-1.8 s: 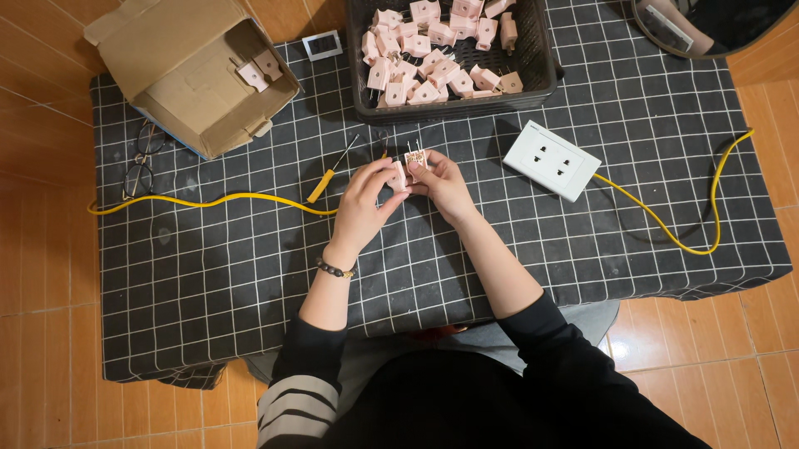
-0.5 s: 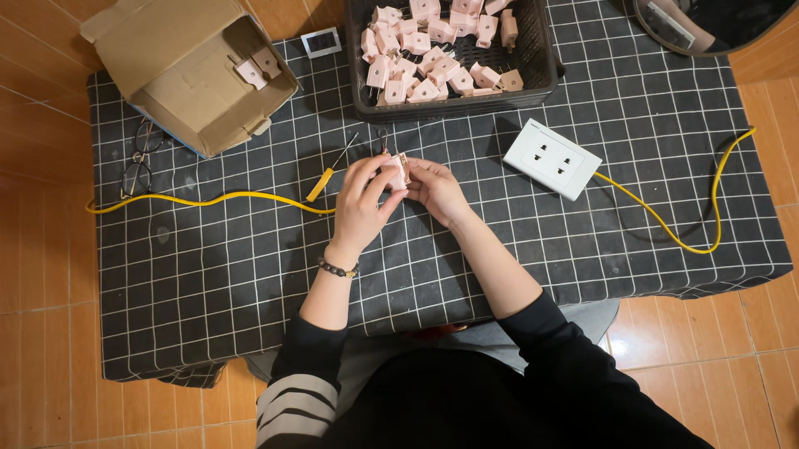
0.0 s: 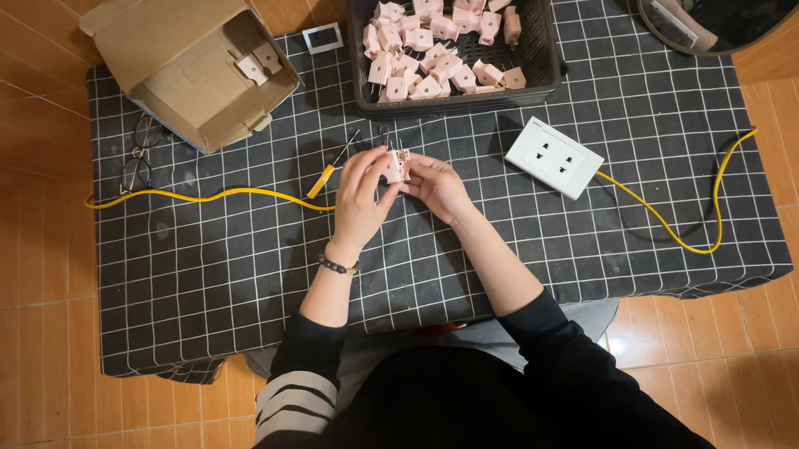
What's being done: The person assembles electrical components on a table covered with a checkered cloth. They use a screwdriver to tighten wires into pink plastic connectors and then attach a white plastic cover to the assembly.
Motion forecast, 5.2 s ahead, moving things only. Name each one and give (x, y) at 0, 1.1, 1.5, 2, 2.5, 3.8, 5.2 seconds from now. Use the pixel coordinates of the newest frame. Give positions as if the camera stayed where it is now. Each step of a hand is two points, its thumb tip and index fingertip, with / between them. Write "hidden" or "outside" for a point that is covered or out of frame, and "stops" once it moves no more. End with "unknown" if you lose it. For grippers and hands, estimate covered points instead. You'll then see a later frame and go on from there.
pink plug: (401, 165) (406, 169) (429, 151) (433, 148) (430, 148) (411, 167) (393, 166)
left hand: (401, 180)/(392, 156) (408, 190)/(407, 164) (398, 176)/(398, 154) (398, 181)/(401, 178) (396, 180)/(402, 173) (392, 173)/(396, 163) (392, 171)/(378, 152)
right hand: (411, 160)/(396, 153) (392, 179)/(394, 165) (421, 147)/(419, 149) (428, 141)/(423, 147) (423, 142)/(420, 146) (403, 158)/(397, 159) (390, 180)/(392, 158)

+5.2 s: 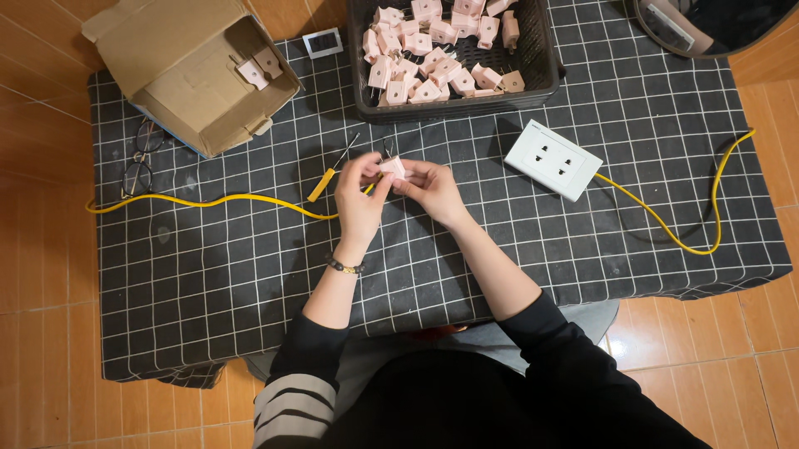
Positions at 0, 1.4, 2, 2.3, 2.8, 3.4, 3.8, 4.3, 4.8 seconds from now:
pink plug: (392, 168) (384, 167) (395, 175) (397, 176) (393, 170) (436, 136) (437, 135) (433, 136) (432, 142)
yellow-handled screwdriver: (331, 172) (331, 172) (331, 172) (331, 172) (331, 172) (348, 157) (377, 172) stops
left hand: (391, 173)/(377, 154) (387, 168)/(380, 156) (397, 176)/(394, 160) (400, 177)/(396, 161) (393, 172)/(391, 157) (341, 166)/(344, 149) (382, 180)/(378, 165) (386, 181)/(384, 165) (377, 173)/(373, 165)
right hand: (390, 183)/(391, 161) (424, 163)/(427, 161) (403, 169)/(397, 173) (405, 165)/(396, 169) (392, 185)/(389, 170) (432, 146)/(428, 136) (432, 146)/(431, 134) (424, 147)/(432, 135) (422, 154)/(437, 144)

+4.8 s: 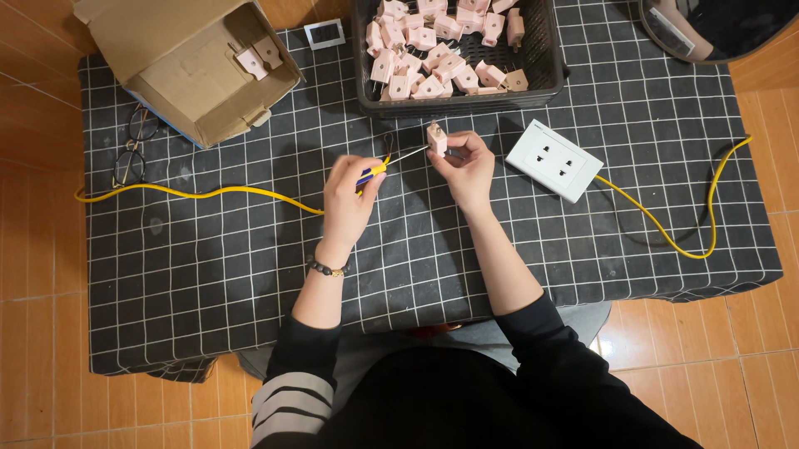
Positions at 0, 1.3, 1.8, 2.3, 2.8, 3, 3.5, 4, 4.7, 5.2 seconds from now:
left hand: (381, 170)/(378, 161) (377, 169)/(371, 150) (382, 171)/(372, 149) (382, 170)/(376, 151) (371, 167)/(369, 151) (380, 173)/(380, 152) (385, 173)/(388, 164) (383, 173)/(387, 163) (385, 173)/(385, 160) (397, 186)/(402, 169)

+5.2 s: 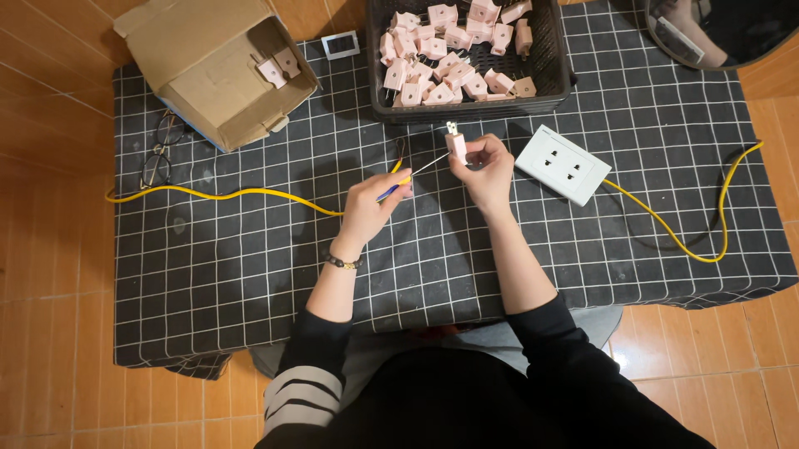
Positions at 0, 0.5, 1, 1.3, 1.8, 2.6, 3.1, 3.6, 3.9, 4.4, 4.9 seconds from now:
pink plug: (456, 146) (453, 139) (344, 143) (259, 87) stops
yellow-handled screwdriver: (408, 178) (424, 175) (410, 188) (410, 188) (410, 188) (410, 188) (410, 188) (416, 182) (419, 178) (400, 179) (400, 177)
pink plug: (498, 81) (498, 81) (498, 81) (498, 81) (498, 81) (498, 81) (498, 67) (411, 168) (458, 143) (453, 146) (449, 143)
left hand: (409, 189)/(413, 172) (423, 196)/(425, 180) (348, 152)/(340, 145) (263, 93)/(249, 85) (252, 91)/(244, 80) (485, 75)/(493, 64) (498, 76)/(500, 53) (402, 173)/(400, 151) (418, 188)/(422, 171) (401, 186)/(399, 172) (397, 186)/(397, 171)
right hand: (447, 156)/(462, 149) (446, 152)/(457, 137) (405, 188)/(405, 167) (403, 186)/(400, 184) (405, 184)/(402, 184) (404, 181)/(400, 180) (413, 178)/(426, 189) (413, 166)/(406, 159) (462, 135)/(450, 132) (466, 143)/(448, 128) (461, 146)/(452, 127)

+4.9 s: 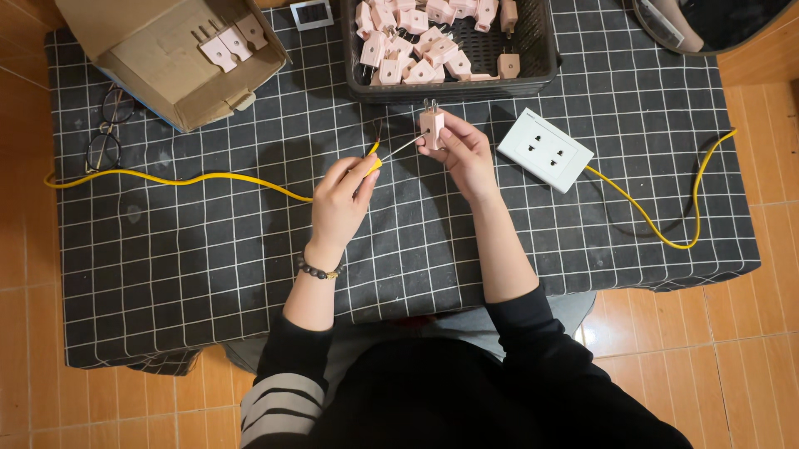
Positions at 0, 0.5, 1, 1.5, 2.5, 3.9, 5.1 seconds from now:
left hand: (375, 173)/(376, 158) (372, 172)/(378, 159) (374, 175)/(372, 156) (377, 176)/(381, 164) (367, 171)/(375, 159) (350, 159)/(366, 162) (361, 165)/(367, 156)
right hand: (443, 130)/(434, 109) (434, 142)/(436, 120) (451, 125)/(437, 110) (451, 129)/(431, 113) (432, 141)/(435, 120) (424, 151)/(429, 123) (428, 151)/(433, 123)

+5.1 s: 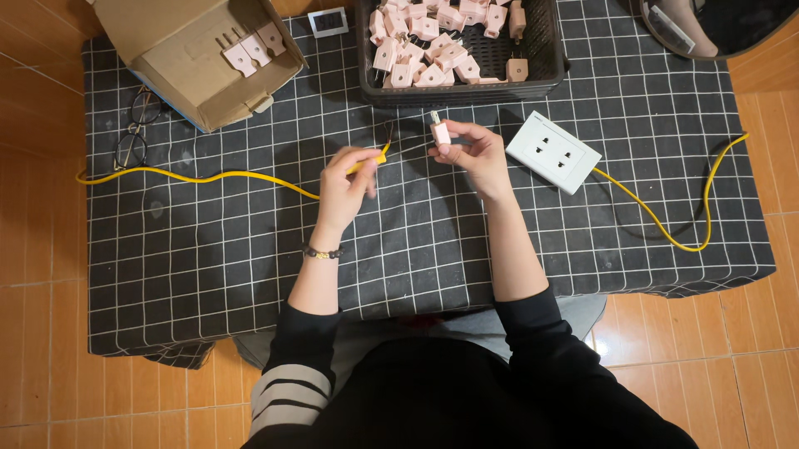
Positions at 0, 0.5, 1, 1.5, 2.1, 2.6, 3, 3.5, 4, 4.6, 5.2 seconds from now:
pink plug: (441, 133) (438, 137) (439, 136) (436, 137) (434, 138) (438, 140) (421, 146) stops
pink plug cover half: hidden hidden hidden hidden hidden hidden (438, 141) (471, 131) stops
small metal plug pin: hidden hidden hidden hidden hidden hidden hidden (437, 147) (436, 148) (444, 132) (435, 143)
right hand: (437, 148)/(443, 122) (435, 151)/(441, 123) (437, 150)/(442, 122) (433, 151)/(440, 123) (429, 153)/(437, 124) (431, 153)/(443, 120) (423, 155)/(438, 126) (469, 131)/(474, 123) (437, 153)/(441, 147) (445, 136)/(439, 130) (442, 137)/(438, 132)

